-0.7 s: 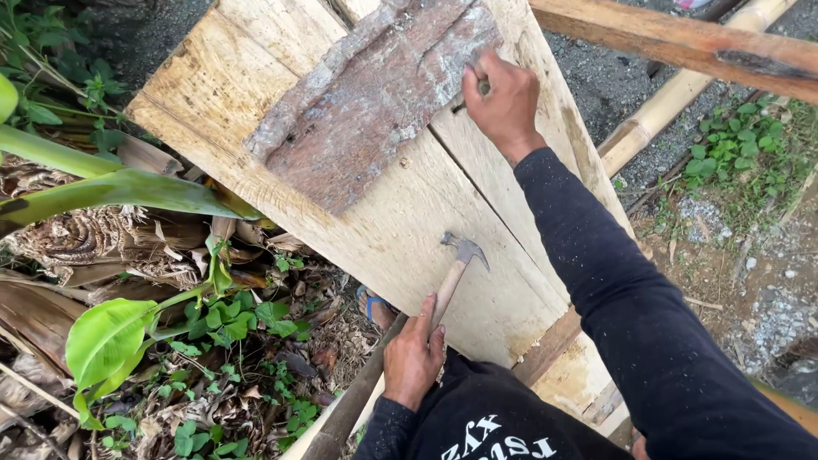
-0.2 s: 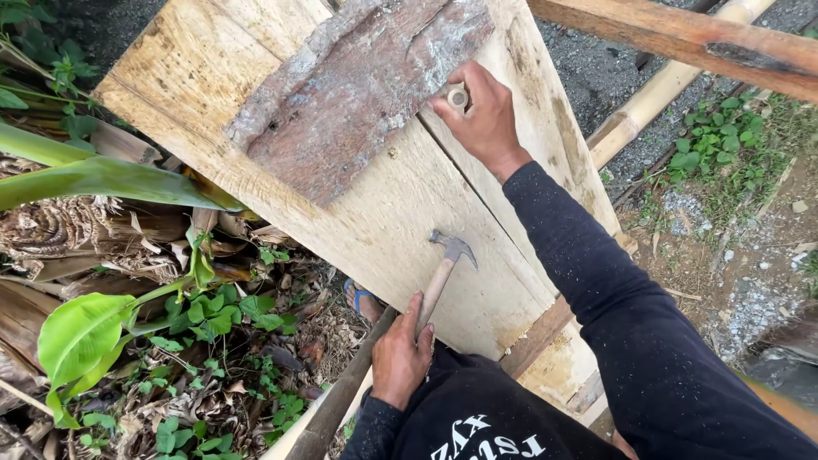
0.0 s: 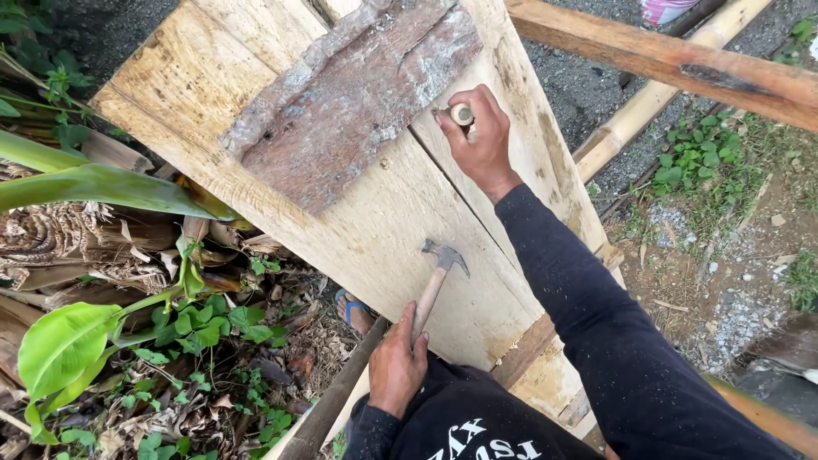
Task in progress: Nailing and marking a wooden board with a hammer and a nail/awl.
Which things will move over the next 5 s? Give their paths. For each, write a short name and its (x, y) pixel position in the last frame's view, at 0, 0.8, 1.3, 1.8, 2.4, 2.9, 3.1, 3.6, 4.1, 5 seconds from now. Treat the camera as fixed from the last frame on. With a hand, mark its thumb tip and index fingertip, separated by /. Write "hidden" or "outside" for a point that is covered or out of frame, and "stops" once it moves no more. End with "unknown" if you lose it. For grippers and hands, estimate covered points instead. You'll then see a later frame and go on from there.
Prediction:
claw hammer with wooden handle: (431, 291) (438, 278) (456, 173) (452, 154) (421, 192) (417, 269) (416, 292) (418, 310) (540, 261) (538, 443)
awl with round pale handle: (459, 115) (459, 113) (456, 133) (466, 129) (470, 104) (469, 90) (458, 102) (474, 109) (473, 102) hidden
left hand: (422, 336)/(407, 302) (435, 320)/(414, 286) (447, 230)/(444, 192) (446, 209)/(445, 171) (435, 242)/(412, 209) (444, 334)/(424, 299) (426, 322)/(402, 291) (431, 317)/(412, 292) (530, 203)/(530, 179) (381, 81)/(377, 66)
right hand: (441, 114)/(455, 107) (446, 126)/(443, 114) (443, 143)/(437, 122) (450, 136)/(448, 107) (448, 110)/(455, 93) (452, 50)/(443, 84) (430, 83)/(425, 112) (453, 95)/(457, 97) (575, 228)/(557, 218) (545, 397)/(544, 394)

